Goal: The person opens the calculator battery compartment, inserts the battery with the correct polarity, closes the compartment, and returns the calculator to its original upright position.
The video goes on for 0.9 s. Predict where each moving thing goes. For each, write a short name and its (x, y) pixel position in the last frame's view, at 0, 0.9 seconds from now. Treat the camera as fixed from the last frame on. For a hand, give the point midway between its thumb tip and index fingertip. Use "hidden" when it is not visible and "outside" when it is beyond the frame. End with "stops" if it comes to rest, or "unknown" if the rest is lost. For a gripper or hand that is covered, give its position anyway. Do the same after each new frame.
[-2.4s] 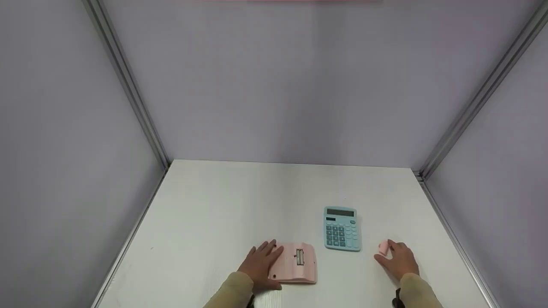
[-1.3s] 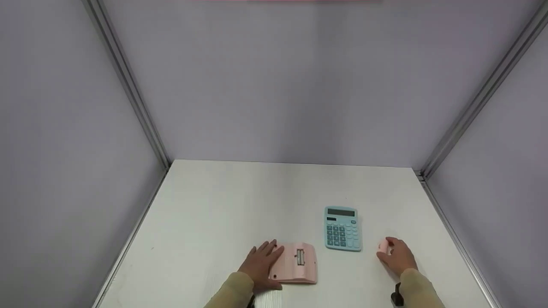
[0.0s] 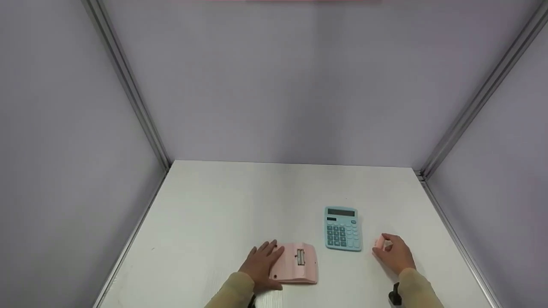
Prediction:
pink battery cover: (379, 243) (361, 233)
right hand: (377, 241) (357, 233)

